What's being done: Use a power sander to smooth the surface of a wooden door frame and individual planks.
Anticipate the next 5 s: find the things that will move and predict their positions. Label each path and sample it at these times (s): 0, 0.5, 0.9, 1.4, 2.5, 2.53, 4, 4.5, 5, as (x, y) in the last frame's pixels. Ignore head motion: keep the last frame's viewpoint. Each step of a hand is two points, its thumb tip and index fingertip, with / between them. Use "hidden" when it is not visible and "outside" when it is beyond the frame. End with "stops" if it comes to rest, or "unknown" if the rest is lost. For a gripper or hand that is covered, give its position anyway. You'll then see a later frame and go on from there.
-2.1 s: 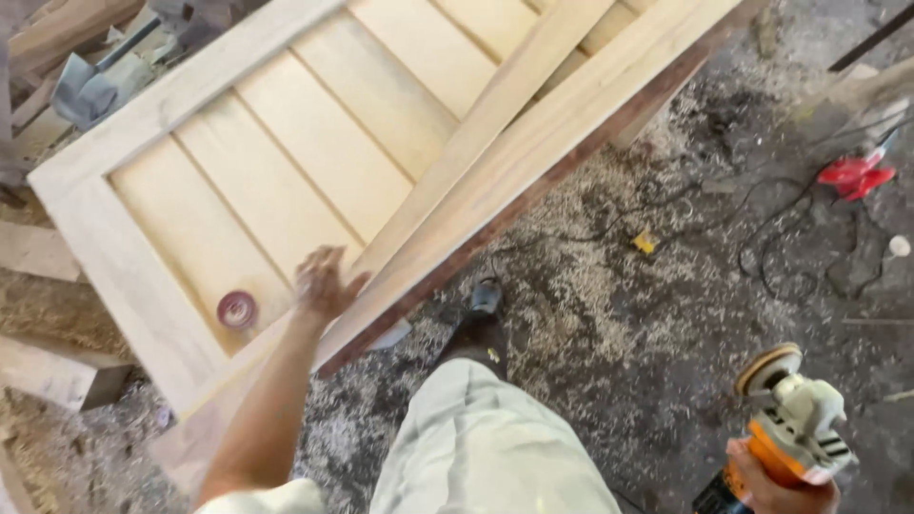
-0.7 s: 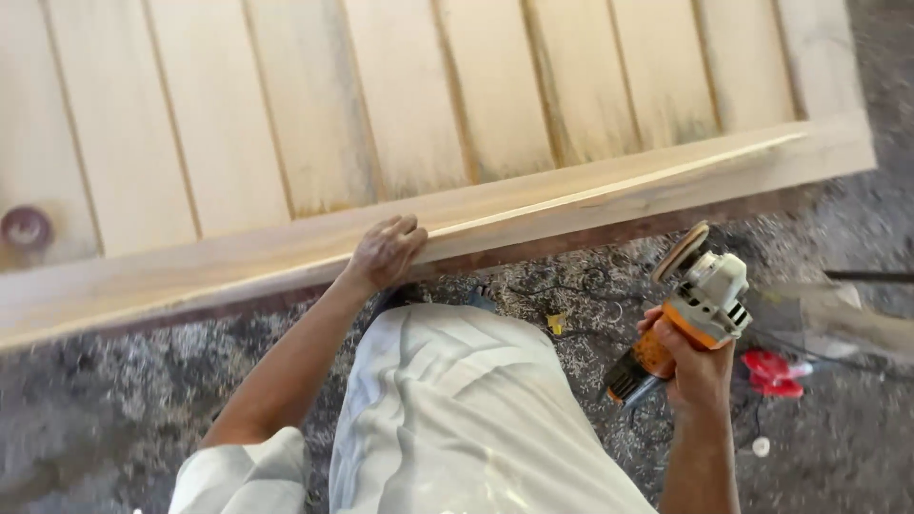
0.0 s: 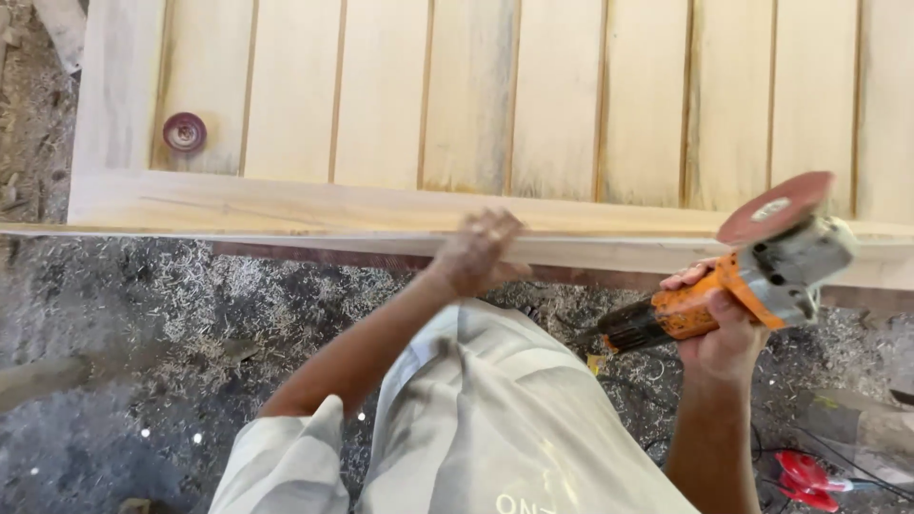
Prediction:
orange and grey power sander: (731, 286) (643, 250) (650, 256) (414, 228) (416, 239) (420, 240) (421, 236) (464, 238) (509, 241)
long thin wooden plank: (450, 228) (376, 211) (363, 208) (369, 222) (383, 222) (385, 224) (394, 222) (411, 221) (431, 226)
left hand: (527, 269)/(522, 224) (500, 304)/(514, 275) (399, 254)/(396, 210) (336, 232)/(313, 217) (329, 234)/(318, 218) (329, 234)/(318, 218) (385, 225)/(376, 223) (383, 220)/(379, 222) (387, 230)/(377, 228)
right hand: (708, 290)/(713, 266) (655, 255)/(639, 243) (645, 243)/(664, 236) (410, 259)/(439, 227) (419, 273)/(447, 247) (422, 273)/(450, 248) (425, 267)/(453, 243) (469, 272)/(494, 242) (519, 275)/(541, 249)

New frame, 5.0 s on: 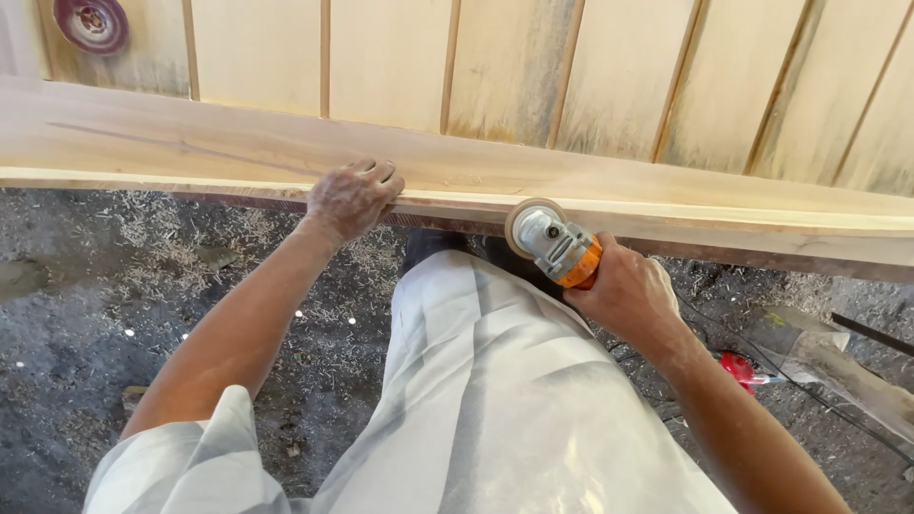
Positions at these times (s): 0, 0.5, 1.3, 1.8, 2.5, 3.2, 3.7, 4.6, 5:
orange and grey power sander: (557, 246) (607, 247) (691, 256) (709, 262) (498, 232) (530, 239) (590, 247) (693, 252) (731, 264)
long thin wooden plank: (454, 203) (457, 203) (465, 205) (458, 203) (434, 202) stops
left hand: (396, 196)/(383, 192) (391, 201)/(383, 190) (383, 201)/(378, 190) (387, 199)/(379, 188) (391, 194)/(383, 189) (394, 197)/(382, 190) (389, 198)/(381, 189) (381, 201)/(371, 190) (376, 201)/(370, 189)
right hand: (567, 291)/(594, 258) (617, 293)/(643, 259) (705, 303)/(729, 267) (706, 309)/(735, 272) (518, 275)/(539, 236) (546, 281)/(571, 250) (605, 294)/(631, 257) (703, 300)/(734, 271) (743, 309)/(768, 276)

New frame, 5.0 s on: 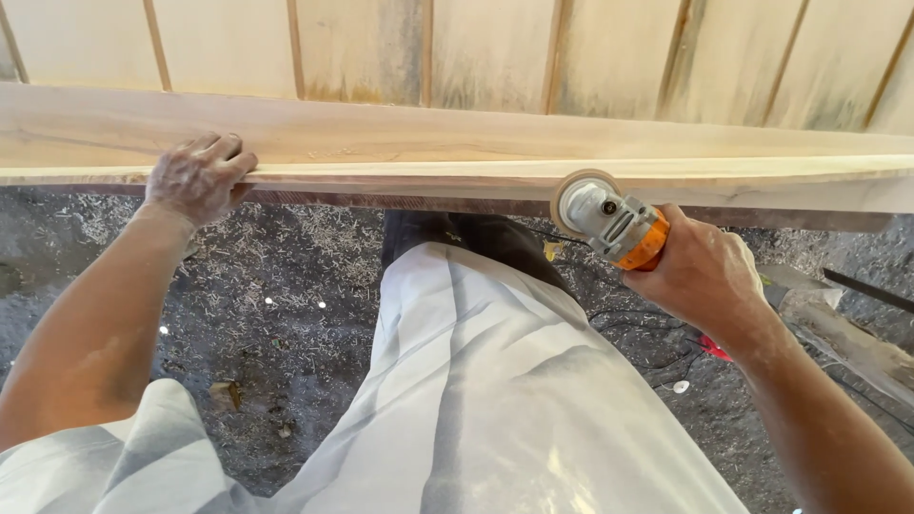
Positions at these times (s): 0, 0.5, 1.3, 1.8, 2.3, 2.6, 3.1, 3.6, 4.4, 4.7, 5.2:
orange and grey power sander: (613, 223) (678, 234) (612, 211) (671, 208) (743, 210) (669, 198) (653, 187) (750, 198) (631, 194) (626, 191) (722, 206)
long thin wooden plank: (328, 174) (324, 171) (356, 170) (364, 176) (373, 168) (357, 171) (364, 166) (365, 173) (358, 170) (358, 172) (379, 168)
left hand: (255, 179)/(245, 166) (256, 176)/(243, 163) (498, 175)/(484, 159) (494, 170)/(478, 169) (486, 175)/(480, 169) (487, 170)/(475, 166) (489, 162)/(480, 158) (485, 177)/(481, 166) stops
right hand: (624, 273)/(654, 234) (682, 286)/(709, 239) (627, 263)/(654, 220) (695, 258)/(714, 206) (762, 263)/(784, 219) (700, 255)/(717, 203) (685, 237)/(697, 186) (780, 253)/(792, 204) (665, 236)/(683, 192) (660, 234)/(677, 192) (753, 249)/(767, 204)

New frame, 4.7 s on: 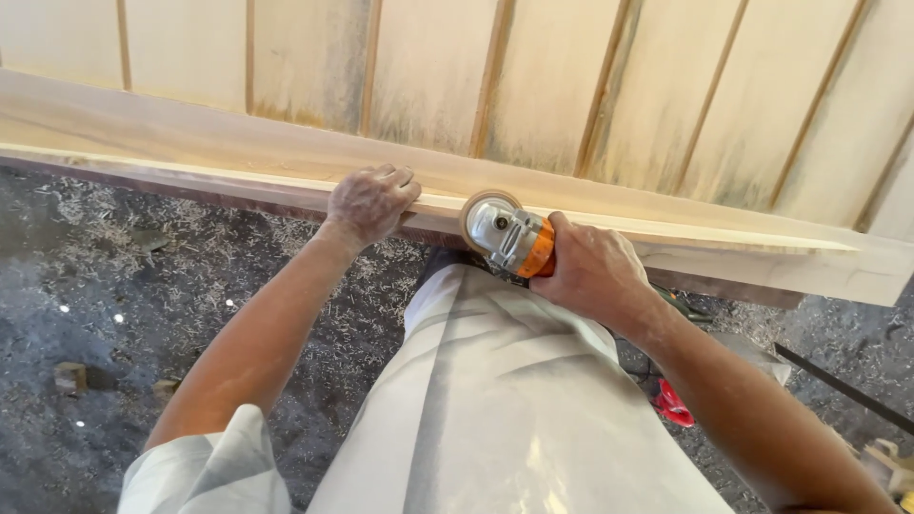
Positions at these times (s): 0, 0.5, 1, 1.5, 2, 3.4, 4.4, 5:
orange and grey power sander: (511, 236) (600, 261) (653, 268) (689, 271) (729, 277) (733, 277) (812, 282) (847, 284)
long thin wooden plank: (286, 186) (304, 185) (303, 189) (308, 188) (313, 188) (362, 196) (412, 197) (436, 200)
left hand: (409, 205)/(405, 197) (408, 207)/(402, 197) (408, 220)/(396, 198) (407, 213)/(396, 194) (401, 209)/(391, 196) (542, 216)/(527, 217) (536, 220)/(524, 214) (532, 225)/(524, 219)
right hand: (537, 279)/(556, 243) (623, 305)/(641, 265) (678, 314)/(696, 274) (713, 314)/(732, 277) (749, 320)/(771, 287) (759, 322)/(770, 279) (836, 322)/(848, 289) (865, 322)/(881, 296)

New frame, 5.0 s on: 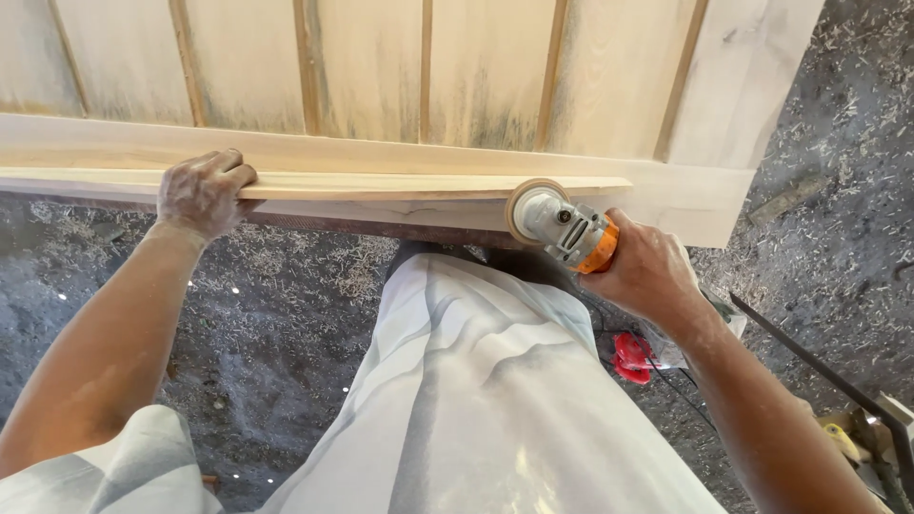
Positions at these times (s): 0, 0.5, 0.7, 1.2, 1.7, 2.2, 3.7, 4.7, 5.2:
orange and grey power sander: (566, 228) (609, 227) (625, 229) (662, 235) (658, 239) (677, 230) (654, 238) (309, 224) (381, 230)
long thin wooden plank: (71, 180) (78, 179) (81, 180) (88, 180) (93, 181) (95, 178) (57, 185) outside outside
right hand: (580, 272)/(604, 240) (615, 275)/(639, 241) (633, 276)/(654, 241) (663, 280)/(681, 248) (661, 285)/(681, 254) (673, 278)/(690, 252) (644, 283)/(670, 263) (328, 269)/(352, 227) (399, 279)/(421, 233)

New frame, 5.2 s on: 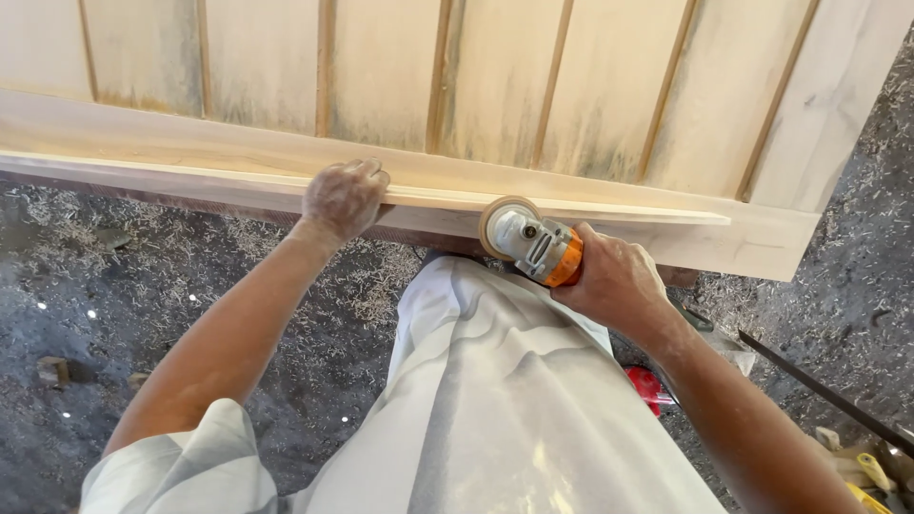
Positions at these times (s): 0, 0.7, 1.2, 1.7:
orange and grey power sander: (534, 243) (625, 247) (695, 246) (744, 259)
long thin wooden plank: (143, 171) (194, 173) (224, 172) (240, 175)
left hand: (386, 189)/(370, 189) (382, 201)/(365, 195) (370, 203)/(361, 194) (375, 209)/(364, 193)
right hand: (552, 290)/(574, 248) (646, 291)/(663, 255) (708, 286)/(728, 260) (751, 303)/(763, 263)

